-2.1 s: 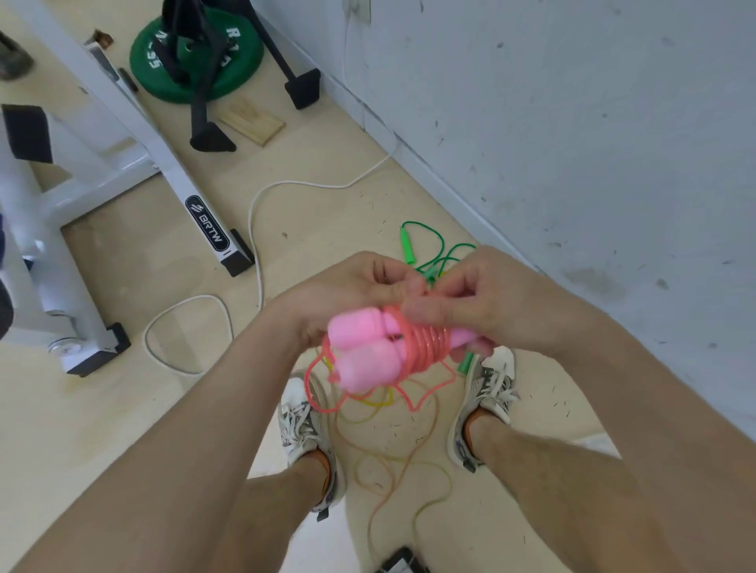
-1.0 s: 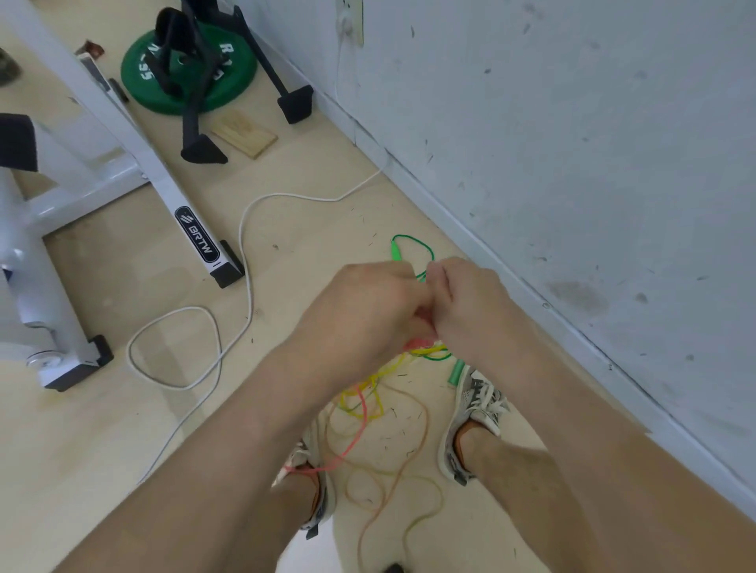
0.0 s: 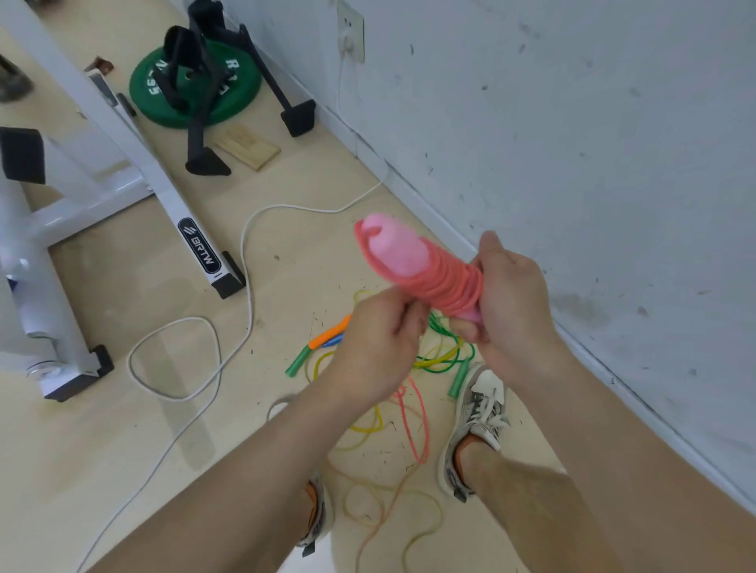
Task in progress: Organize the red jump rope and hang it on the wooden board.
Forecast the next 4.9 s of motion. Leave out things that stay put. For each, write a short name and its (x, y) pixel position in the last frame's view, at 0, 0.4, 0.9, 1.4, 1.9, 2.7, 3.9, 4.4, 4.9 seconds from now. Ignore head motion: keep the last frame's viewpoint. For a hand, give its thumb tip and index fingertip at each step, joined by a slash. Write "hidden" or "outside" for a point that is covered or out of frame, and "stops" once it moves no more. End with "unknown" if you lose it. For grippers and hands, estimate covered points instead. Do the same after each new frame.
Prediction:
red jump rope with pink handles: (430, 272) (419, 289) (433, 342) (412, 373) (399, 353) (443, 312) (433, 294) (396, 324) (477, 272)
left hand: (423, 299)/(436, 317) (396, 377)/(407, 365) (446, 350)/(424, 339) (449, 328)/(431, 330) (434, 275)/(418, 326) (433, 338)/(407, 319) (415, 292)/(417, 302) (394, 283)/(397, 315) (355, 304)/(354, 318)
right hand: (487, 234)/(483, 280) (495, 234)/(486, 280) (428, 262)/(451, 302) (422, 259)/(448, 315) (421, 265)/(435, 318) (477, 244)/(487, 281) (426, 250)/(413, 282) (384, 350)/(369, 278) (453, 265)/(465, 282)

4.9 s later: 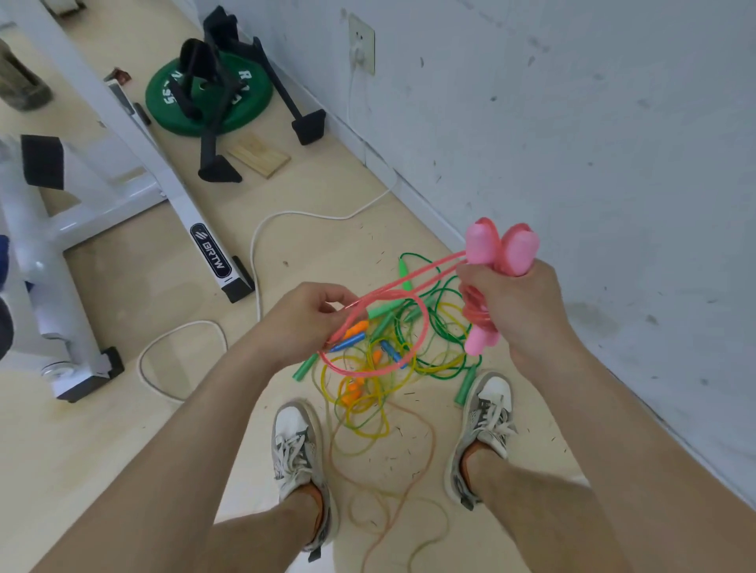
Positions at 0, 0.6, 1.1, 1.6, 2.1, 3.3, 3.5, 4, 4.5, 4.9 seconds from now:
red jump rope with pink handles: (488, 278) (530, 264) (474, 296) (476, 315) (473, 312) (435, 355) (434, 370) (420, 364) (425, 330) (440, 282)
left hand: (366, 308)/(365, 322) (311, 308)/(322, 311) (353, 332)/(357, 294) (439, 285)/(455, 283) (419, 317)/(423, 317) (429, 355)/(423, 333) (429, 374)/(429, 342) (436, 324)/(421, 349) (390, 319)/(406, 334) (402, 296)/(415, 297)
right hand: (464, 271)/(476, 287) (511, 261)/(508, 270) (450, 293)/(466, 304) (436, 305)/(450, 313) (449, 335)/(459, 322) (442, 393)/(426, 349) (457, 411)/(437, 377) (449, 388)/(424, 363) (408, 302)/(402, 300) (425, 287)/(453, 279)

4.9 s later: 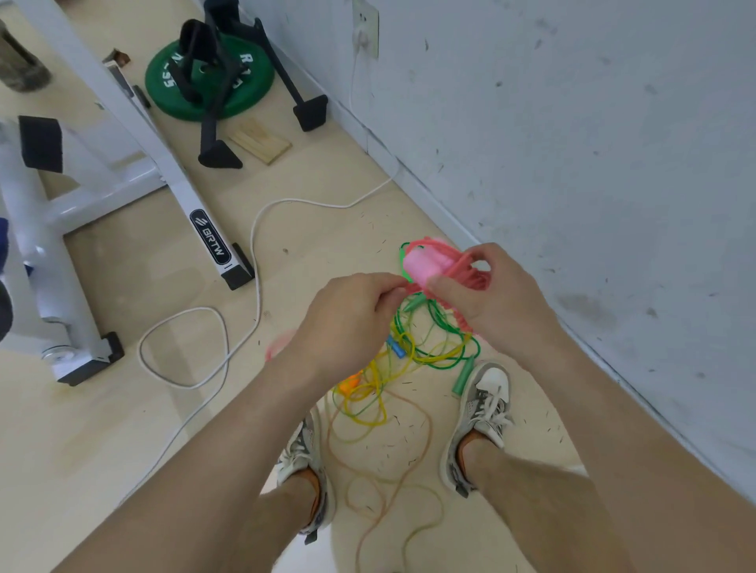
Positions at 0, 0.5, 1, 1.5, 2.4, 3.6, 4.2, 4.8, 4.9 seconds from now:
red jump rope with pink handles: (439, 269) (422, 297) (453, 291) (453, 306) (450, 320) (448, 306) (453, 317) (438, 306) (432, 323)
left hand: (401, 282)/(414, 284) (400, 317)/(418, 310) (429, 300)/(412, 295) (423, 280)/(411, 325) (429, 342)/(394, 350) (438, 299)/(426, 299) (432, 324)/(422, 322) (429, 292)/(437, 292) (412, 293)/(424, 287)
right hand: (423, 274)/(452, 267) (405, 329)/(421, 270) (429, 317)/(458, 272) (432, 330)/(459, 296) (436, 331)/(465, 302) (426, 332)/(457, 304) (429, 336)/(454, 307) (409, 331)/(445, 304) (410, 353)/(432, 309)

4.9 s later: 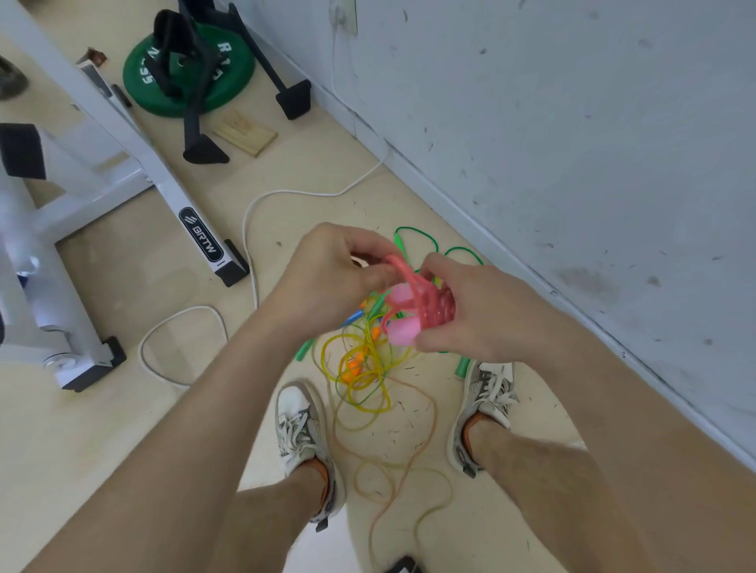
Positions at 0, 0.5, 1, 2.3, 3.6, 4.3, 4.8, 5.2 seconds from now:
red jump rope with pink handles: (422, 306) (418, 298) (420, 308) (432, 350) (445, 303) (461, 304) (437, 299) (429, 288)
left hand: (399, 276)/(409, 269) (396, 286)/(396, 308) (386, 283)/(391, 269) (381, 302)/(383, 300) (415, 284)/(430, 273) (404, 264)/(426, 258) (376, 238)/(384, 265) (375, 262)/(389, 289)
right hand: (400, 338)/(422, 292) (434, 339)/(389, 268) (417, 316)/(379, 250) (401, 332)/(402, 339) (437, 275)/(443, 292) (438, 264)/(435, 291) (427, 256)/(420, 288) (420, 251)/(409, 273)

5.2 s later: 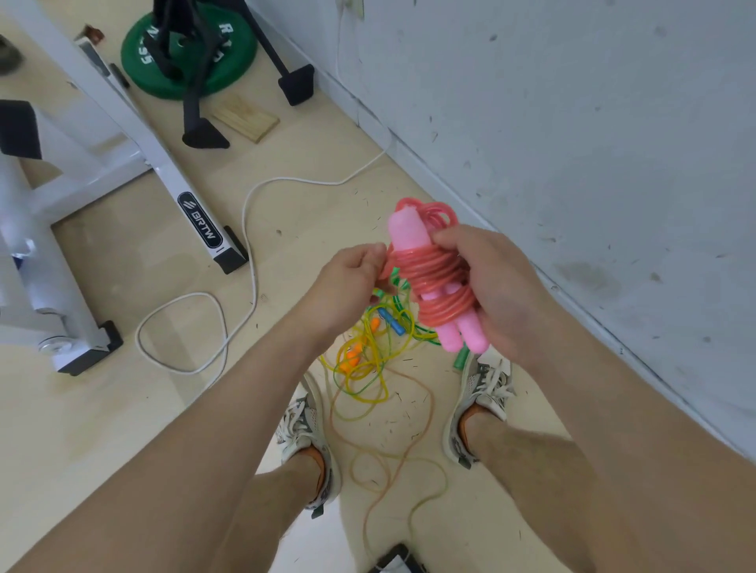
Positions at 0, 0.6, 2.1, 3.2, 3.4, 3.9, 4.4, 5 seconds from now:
red jump rope with pink handles: (433, 278) (435, 288) (410, 213) hidden hidden hidden hidden hidden
left hand: (379, 250)/(393, 278) (404, 216)/(372, 264) (401, 225)/(433, 223) unknown
right hand: (427, 239)/(415, 261) (430, 239)/(421, 273) (384, 286)/(395, 237) unknown

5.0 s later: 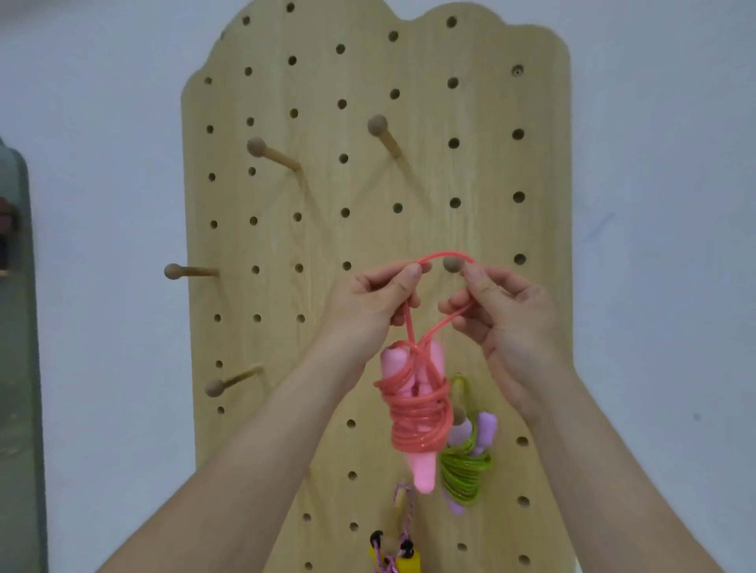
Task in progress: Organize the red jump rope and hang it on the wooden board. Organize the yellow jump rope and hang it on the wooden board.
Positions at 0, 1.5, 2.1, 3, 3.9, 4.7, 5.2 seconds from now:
red jump rope with pink handles: (417, 408) (433, 381) hidden hidden hidden hidden hidden
left hand: (415, 270)/(429, 272) (407, 347)/(414, 355) outside outside outside outside outside
right hand: (465, 270)/(456, 272) (422, 347)/(432, 376) outside outside outside outside outside

